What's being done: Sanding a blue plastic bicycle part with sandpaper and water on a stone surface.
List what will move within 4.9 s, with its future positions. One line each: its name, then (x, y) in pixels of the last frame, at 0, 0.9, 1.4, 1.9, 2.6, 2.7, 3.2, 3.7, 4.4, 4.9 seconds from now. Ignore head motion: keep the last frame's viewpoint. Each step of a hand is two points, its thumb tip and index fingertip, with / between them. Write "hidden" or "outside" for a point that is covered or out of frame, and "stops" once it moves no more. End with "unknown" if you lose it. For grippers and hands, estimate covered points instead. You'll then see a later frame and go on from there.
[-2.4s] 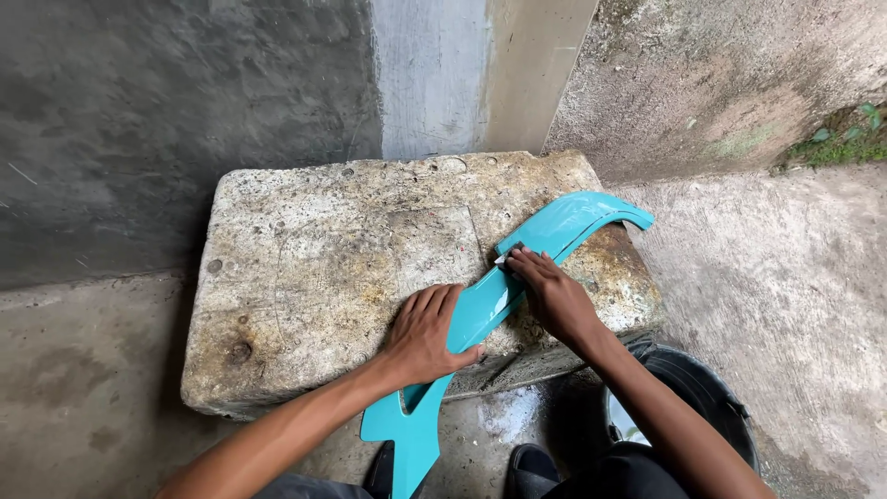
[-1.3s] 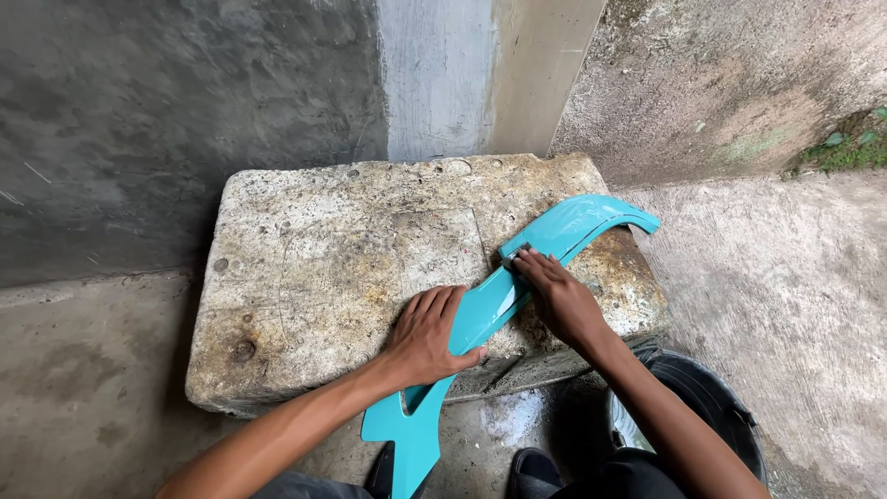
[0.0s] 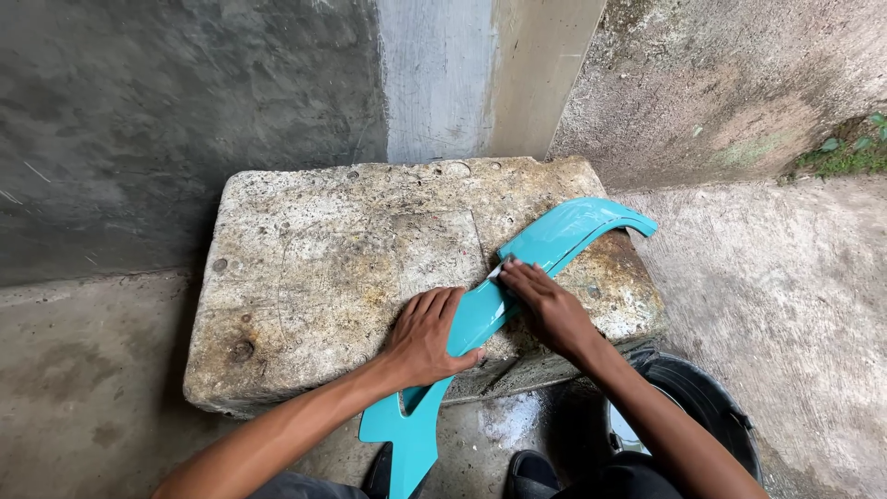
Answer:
small piece of sandpaper: (500, 268) (500, 268) (489, 279) (482, 286) (497, 268) (507, 262) (496, 272) (489, 280) (499, 266) (489, 277)
right hand: (531, 302)/(505, 276) (530, 301)/(504, 275) (518, 307)/(489, 286) (514, 314)/(480, 294) (522, 298)/(501, 276) (531, 293)/(507, 269) (524, 300)/(502, 278) (512, 312)/(486, 289) (525, 295)/(501, 273) (512, 307)/(489, 285)

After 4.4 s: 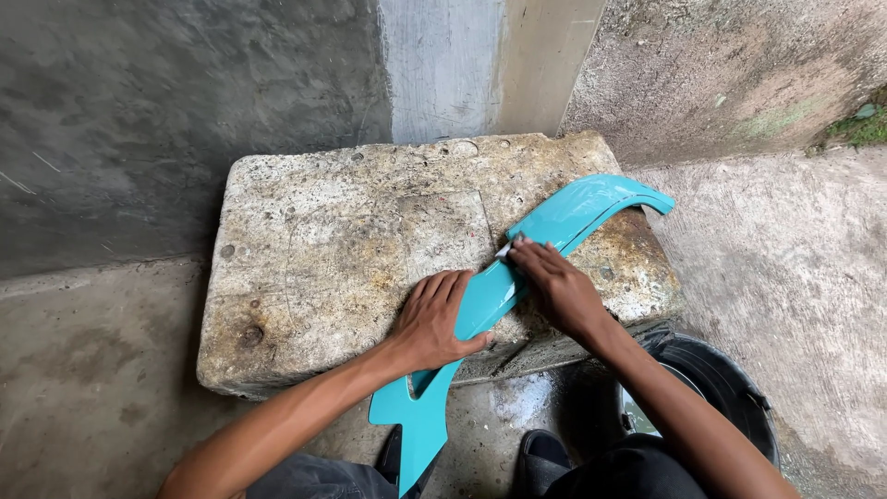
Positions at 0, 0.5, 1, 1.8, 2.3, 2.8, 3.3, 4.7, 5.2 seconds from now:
curved turquoise plastic panel: (503, 279) (500, 283) (494, 295) (503, 278) (501, 282) (497, 288) (494, 295) (503, 278) (498, 285)
small piece of sandpaper: (507, 248) (498, 260) (488, 271) (511, 246) (501, 254) (493, 263) (487, 271) (513, 245) (498, 258)
right hand: (535, 277)/(509, 254) (521, 290)/(497, 267) (514, 298)/(488, 281) (533, 278)/(511, 252) (523, 286)/(498, 263) (517, 293)/(493, 272) (515, 300)/(488, 282) (538, 278)/(511, 253) (521, 288)/(496, 268)

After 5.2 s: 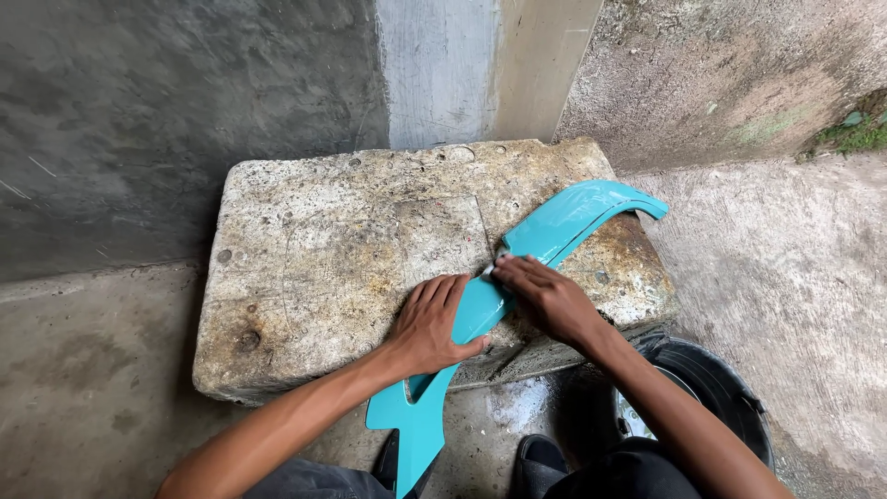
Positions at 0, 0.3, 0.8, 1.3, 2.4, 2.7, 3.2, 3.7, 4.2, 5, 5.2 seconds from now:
small piece of sandpaper: (495, 263) (494, 265) (502, 255) (495, 262) (485, 276) (507, 250) (489, 269) (483, 278) (493, 265) (483, 277) (500, 255)
right hand: (517, 293)/(492, 273) (515, 295)/(492, 278) (525, 286)/(502, 262) (521, 293)/(494, 272) (513, 306)/(486, 289) (530, 283)/(505, 258) (514, 300)/(487, 282) (511, 306)/(481, 290) (517, 294)/(493, 275) (511, 305)/(483, 287) (524, 287)/(500, 260)

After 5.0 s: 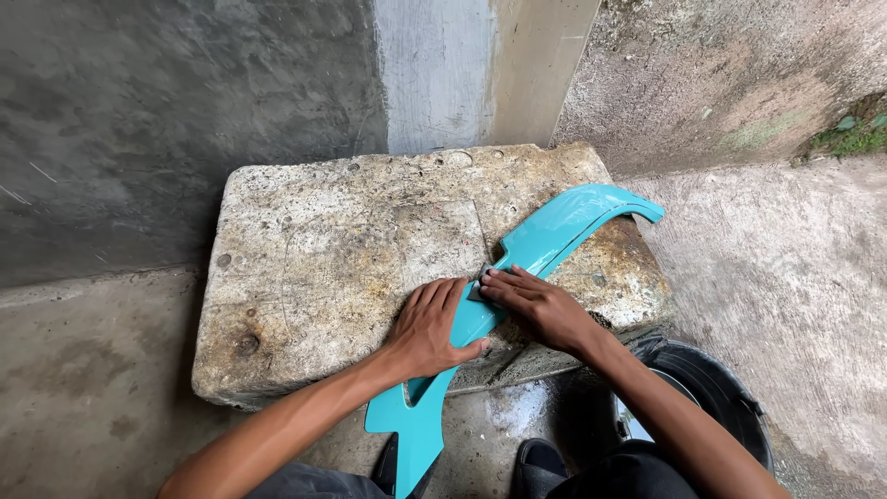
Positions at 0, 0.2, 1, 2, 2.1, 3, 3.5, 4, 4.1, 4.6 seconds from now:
curved turquoise plastic panel: (488, 304) (496, 287) (497, 286) (496, 289) (498, 287) (489, 303) (495, 292) (497, 287) (493, 294) (497, 286)
small piece of sandpaper: (481, 281) (498, 259) (500, 259) (496, 262) (509, 251) (482, 278) (495, 263) (504, 253) (490, 266) (504, 253)
right hand: (509, 309)/(481, 291) (522, 291)/(498, 265) (521, 289)/(500, 264) (516, 292)/(498, 270) (529, 290)/(510, 260) (506, 307)/(482, 291) (516, 297)/(493, 273) (525, 291)/(502, 261) (508, 298)/(489, 276) (524, 286)/(502, 260)

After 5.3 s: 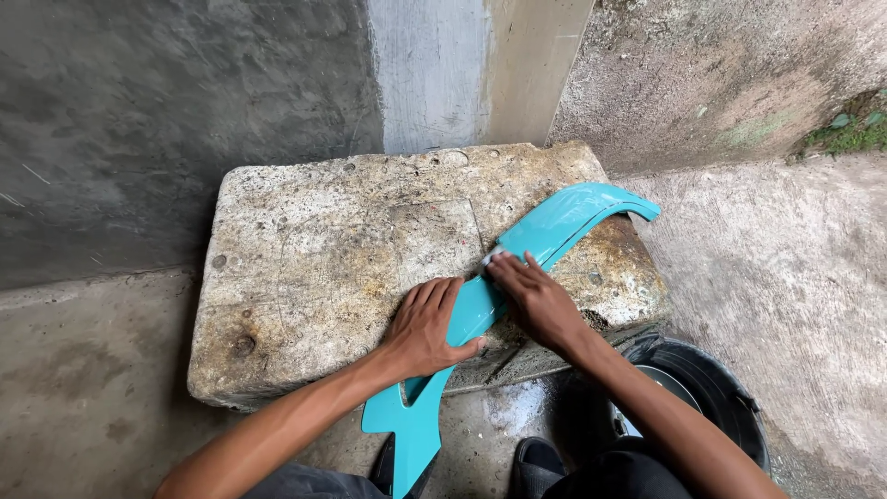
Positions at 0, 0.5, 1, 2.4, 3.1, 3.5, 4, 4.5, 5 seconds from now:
small piece of sandpaper: (491, 256) (497, 252) (515, 244) (476, 273) (475, 275) (496, 252) (513, 244) (509, 247) (506, 254)
right hand: (513, 293)/(487, 268) (529, 288)/(504, 262) (534, 281)/(514, 248) (494, 307)/(471, 288) (499, 305)/(474, 286) (522, 296)/(501, 262) (529, 283)/(512, 250) (528, 287)/(512, 254) (528, 292)/(508, 262)

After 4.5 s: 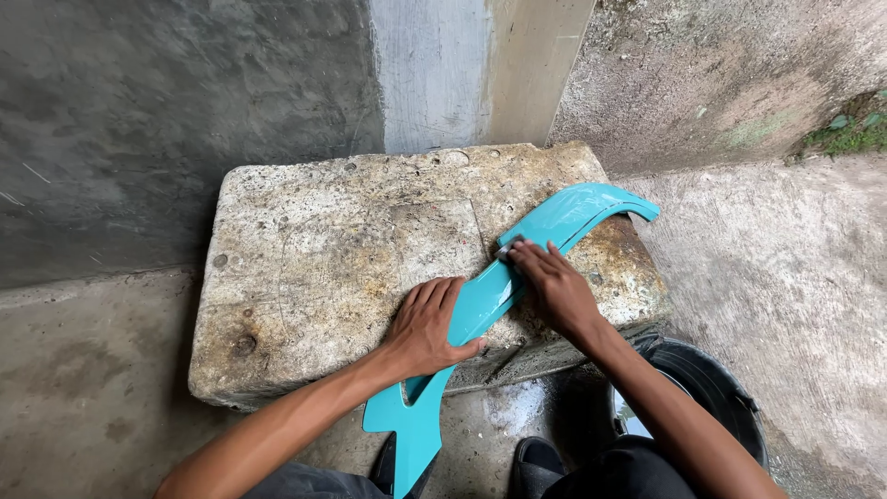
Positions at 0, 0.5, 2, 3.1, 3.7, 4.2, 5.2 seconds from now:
curved turquoise plastic panel: (495, 286) (497, 287) (474, 243) (483, 238) (484, 237) (475, 245) (461, 243)
small piece of sandpaper: (509, 247) (506, 254) (481, 225) (494, 221) (494, 216) (481, 225) (456, 234)
left hand: (480, 340)/(464, 280) (479, 345)/(465, 280) (470, 279)/(447, 231) (468, 274)/(438, 226) (472, 272)/(439, 228) (468, 276)/(438, 230) (457, 273)/(437, 228)
right hand: (528, 287)/(512, 254) (528, 292)/(508, 262) (495, 252)/(485, 228) (513, 245)/(498, 223) (503, 241)/(495, 213) (484, 249)/(478, 230) (458, 262)/(453, 237)

